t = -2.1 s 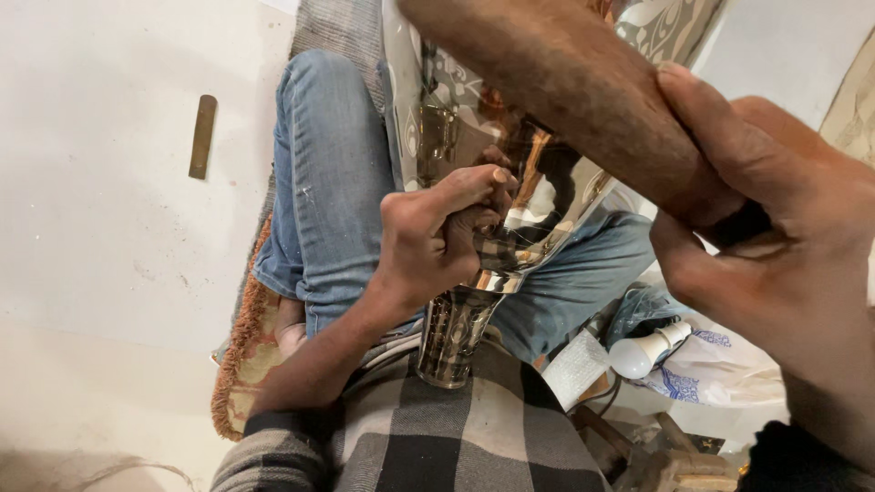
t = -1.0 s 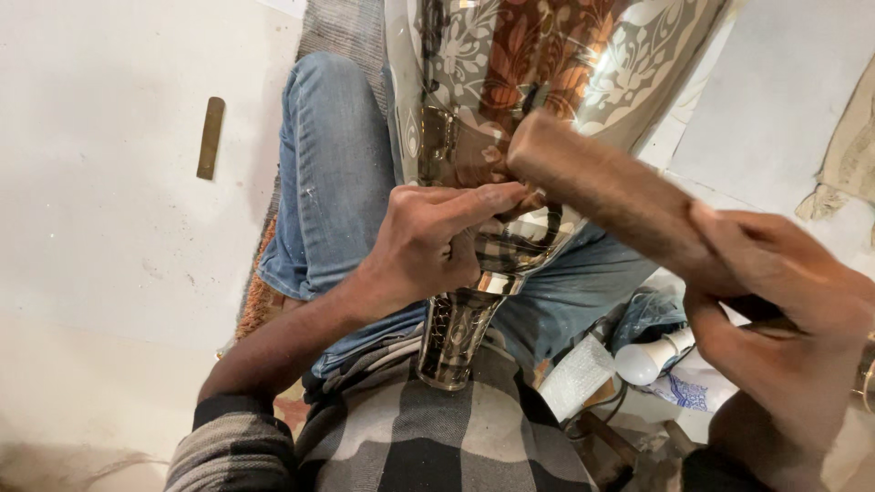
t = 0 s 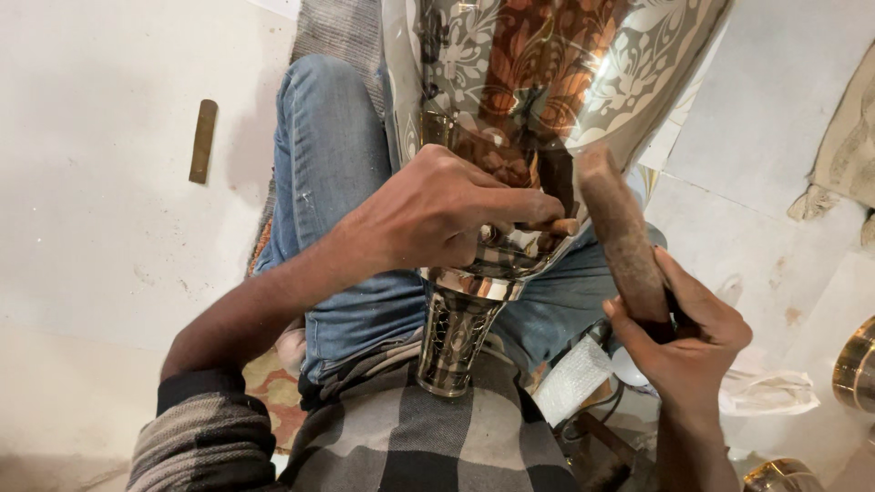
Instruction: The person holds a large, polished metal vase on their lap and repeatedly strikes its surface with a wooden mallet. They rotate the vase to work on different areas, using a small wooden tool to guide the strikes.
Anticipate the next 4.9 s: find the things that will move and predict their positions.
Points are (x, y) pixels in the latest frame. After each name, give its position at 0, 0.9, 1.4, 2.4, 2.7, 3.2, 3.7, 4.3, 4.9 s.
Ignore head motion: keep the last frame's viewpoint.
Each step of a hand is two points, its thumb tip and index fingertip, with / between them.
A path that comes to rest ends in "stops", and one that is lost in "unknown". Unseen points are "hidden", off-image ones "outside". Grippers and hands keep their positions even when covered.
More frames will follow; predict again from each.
large polished engraved metal vase: (526, 109) (527, 109) (506, 118) (528, 86) (530, 66) (536, 57) (502, 135) (477, 140) (460, 131)
wooden mallet stick: (623, 246) (614, 228) (637, 147) (498, 150) (481, 137) (569, 148) (534, 307) (539, 253) (509, 267)
small engraving chisel: (550, 225) (522, 221) (515, 205) (480, 222) (482, 218) (421, 194) (544, 226) (513, 224) (528, 232)
left hand: (482, 205)/(559, 206) (475, 212)/(542, 199) (459, 222)/(508, 188) (467, 215)/(474, 190) (462, 219)/(475, 187) (438, 201)/(428, 178) (537, 251)/(547, 217) (469, 239)/(526, 205) (466, 224)/(520, 218)
right hand: (617, 307)/(660, 251) (662, 293)/(688, 239) (671, 252)/(653, 160) (634, 206)/(534, 116) (637, 222)/(560, 130) (673, 230)/(665, 141) (507, 325)/(519, 306) (527, 313)/(566, 267) (505, 337)/(540, 289)

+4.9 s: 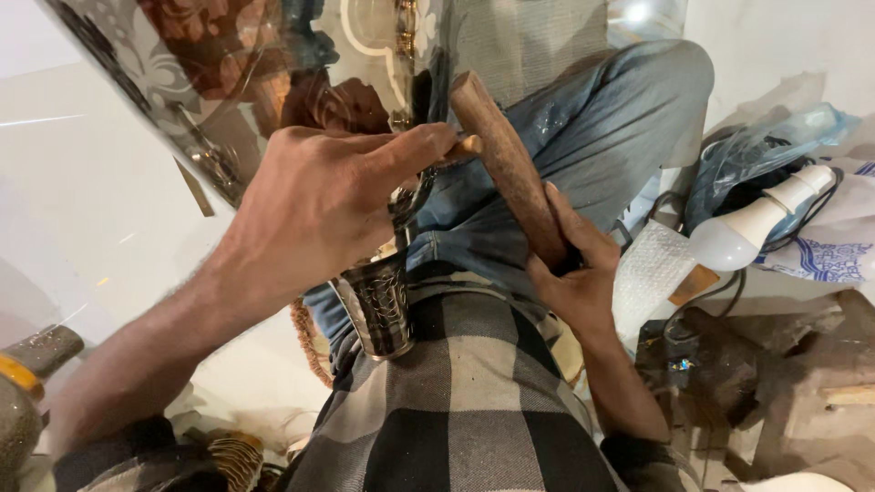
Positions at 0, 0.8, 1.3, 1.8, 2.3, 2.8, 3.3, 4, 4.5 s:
large polished engraved metal vase: (301, 82) (300, 89) (273, 97) (256, 104) (294, 99) (292, 93) (296, 94) (262, 105) (288, 86)
wooden mallet stick: (514, 175) (505, 142) (475, 99) (440, 149) (502, 161) (515, 185) (515, 161) (443, 155) (309, 197)
small engraving chisel: (457, 148) (412, 174) (385, 190) (378, 204) (440, 168) (444, 162) (445, 160) hidden hidden
left hand: (375, 173)/(437, 137) (377, 213)/(408, 135) (358, 219)/(363, 175) (369, 231)/(377, 169) (388, 203)/(424, 159) (360, 179)/(421, 153) (368, 180)/(422, 150) (354, 222)/(376, 157) (358, 235)/(357, 229)
right hand: (538, 254)/(557, 188) (595, 215)/(604, 128) (582, 200)/(552, 115) (557, 204)/(550, 98) (566, 246)/(592, 167) (537, 265)/(553, 196) (558, 238)/(577, 168) (580, 223)/(580, 133) (532, 194)/(475, 143)

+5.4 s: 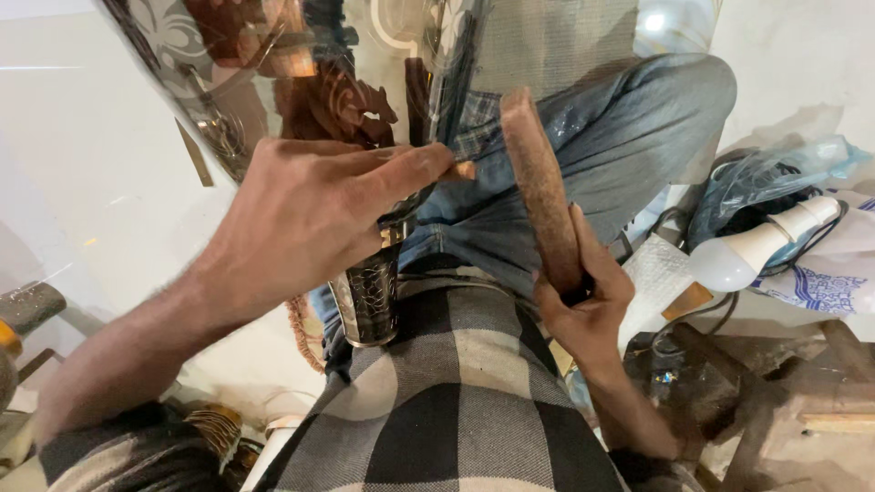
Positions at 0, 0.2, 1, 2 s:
large polished engraved metal vase: (314, 82) (313, 80) (332, 76) outside
wooden mallet stick: (543, 194) (532, 207) (552, 158) (560, 165)
small engraving chisel: (455, 171) (457, 178) (454, 155) (249, 166)
left hand: (370, 175)/(432, 154) (376, 168)/(440, 160) (392, 187)/(430, 142) (269, 166)/(253, 146)
right hand: (547, 279)/(574, 214) (536, 280)/(569, 227) (577, 240)/(605, 177) (569, 214)/(585, 154)

